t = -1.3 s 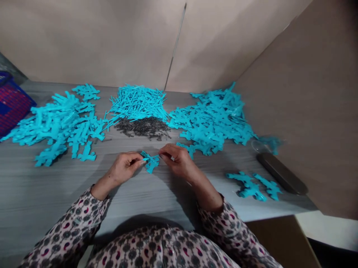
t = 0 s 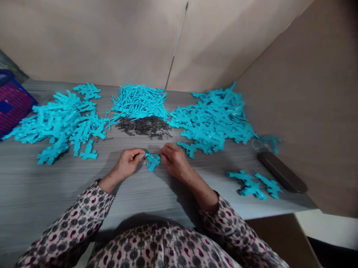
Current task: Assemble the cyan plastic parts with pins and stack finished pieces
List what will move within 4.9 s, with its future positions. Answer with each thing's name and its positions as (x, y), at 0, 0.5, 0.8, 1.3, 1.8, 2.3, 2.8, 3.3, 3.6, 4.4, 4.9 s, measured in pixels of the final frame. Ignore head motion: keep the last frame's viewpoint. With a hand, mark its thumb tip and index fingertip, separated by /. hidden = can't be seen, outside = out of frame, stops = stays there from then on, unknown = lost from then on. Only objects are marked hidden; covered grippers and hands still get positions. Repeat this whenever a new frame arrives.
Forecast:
left hand: (145, 154)/(146, 159) (145, 154)/(147, 151) (146, 156)/(146, 154) (145, 156)/(146, 154) (146, 156)/(146, 154) (149, 155)/(152, 157) stops
right hand: (162, 153)/(160, 159) (171, 156)/(167, 159) (167, 157)/(163, 160) (166, 155)/(163, 159) (167, 155)/(163, 160) (167, 155)/(163, 161) (165, 154)/(163, 159) (165, 154)/(162, 158) (165, 154)/(159, 157) (161, 154)/(161, 160) (159, 154)/(155, 157)

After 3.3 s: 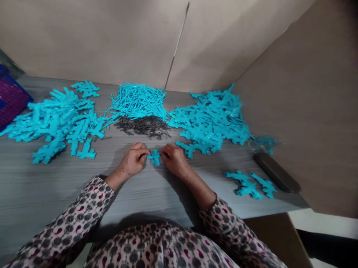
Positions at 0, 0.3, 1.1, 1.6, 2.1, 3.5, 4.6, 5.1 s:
cyan toy gun shell half (open side up): (154, 157) (154, 158) (154, 158) (152, 159) (152, 156) (149, 156) (145, 156) (152, 159)
left hand: (146, 154)/(150, 156) (147, 154)/(151, 157) (146, 154)/(150, 157) (146, 155)/(150, 158) (146, 155)/(150, 158) (143, 154)/(146, 154) (100, 137)/(102, 136) (97, 132)/(92, 128)
right hand: (164, 153)/(161, 158) (164, 154)/(158, 157) (160, 154)/(160, 159) (158, 154)/(153, 157) (154, 159)/(150, 158) (152, 161)/(148, 161) (151, 161)/(148, 160) (169, 150)/(160, 146)

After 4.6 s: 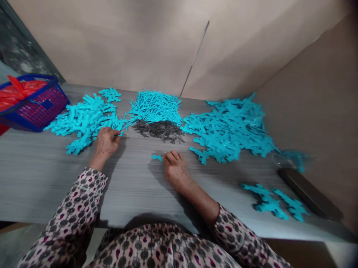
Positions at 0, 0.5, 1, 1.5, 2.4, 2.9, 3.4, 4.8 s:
cyan toy gun shell half (open side up): (159, 158) (166, 160) (166, 160) (166, 160) (166, 160) (166, 160) hidden hidden
cyan toy gun shell half (smooth cover): (117, 131) (118, 130) (114, 128) (113, 123) (171, 148) (166, 157) stops
left hand: (119, 137)/(121, 136) (117, 132)/(113, 128) (116, 131)/(113, 128) (116, 128)/(112, 119) (165, 152)/(168, 147) (164, 159)/(163, 156) (162, 159)/(162, 156) (160, 159)/(162, 156)
right hand: (164, 163)/(161, 162) (182, 154)/(174, 150) (184, 153)/(176, 150) (177, 154)/(170, 151) (177, 151)/(180, 144) (184, 153)/(181, 154) (183, 154)/(179, 156) (181, 155)/(178, 156)

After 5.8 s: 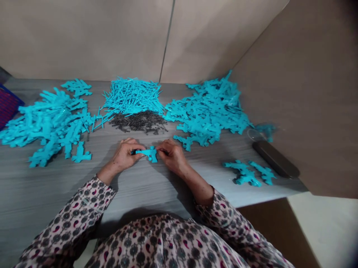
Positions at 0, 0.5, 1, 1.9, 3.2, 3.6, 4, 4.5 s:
cyan toy gun shell half (open side up): hidden hidden (152, 158) (150, 157) (146, 153) (146, 157) hidden hidden
right hand: (160, 150)/(155, 153) (165, 147)/(158, 148) (152, 151)/(150, 150) (152, 151)/(149, 152) (150, 159)/(147, 161) (150, 152)/(145, 150) (148, 153)/(144, 151) (147, 153)/(143, 152)

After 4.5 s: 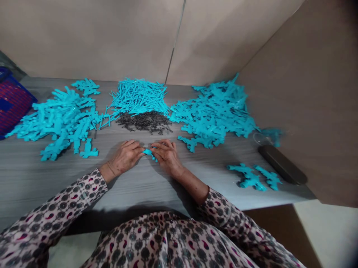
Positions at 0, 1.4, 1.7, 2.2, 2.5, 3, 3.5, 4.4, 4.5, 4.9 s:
cyan toy gun shell half (smooth cover): (149, 153) (157, 156) (157, 158) (157, 157) (156, 158) (156, 158) (156, 160) (158, 163) (157, 163) (157, 168)
left hand: (145, 155)/(145, 153) (153, 158)/(155, 157) (153, 160)/(154, 159) (155, 160)/(156, 158) (155, 160)/(155, 158) (155, 161)/(155, 160) (155, 160)/(153, 164) (161, 164)/(142, 172) (162, 164)/(143, 173) (161, 170)/(145, 180)
right hand: (152, 152)/(148, 151) (156, 161)/(153, 159) (157, 161)/(153, 161) (157, 161)/(154, 161) (155, 162)/(153, 160) (161, 159)/(157, 161) (160, 161)/(161, 167) (162, 165)/(165, 173) stops

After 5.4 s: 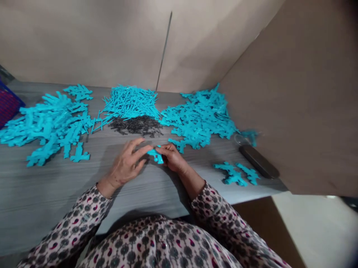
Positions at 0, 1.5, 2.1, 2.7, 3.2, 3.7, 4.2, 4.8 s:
cyan toy gun shell half (smooth cover): (156, 156) (154, 160) (152, 160) (151, 159) (154, 161) (151, 161) (151, 161) (151, 164)
left hand: (146, 157)/(150, 146) (154, 162)/(149, 171) (150, 165)/(148, 172) (150, 162)/(143, 172) (150, 159)/(147, 173) (150, 165)/(140, 175) (150, 164)/(140, 177) (152, 166)/(145, 177)
right hand: (155, 148)/(159, 158) (157, 155)/(154, 160) (153, 160)/(156, 168) (154, 161)/(154, 167) (153, 163)/(151, 172) (152, 162)/(157, 172) (152, 164)/(160, 173) (153, 170)/(166, 173)

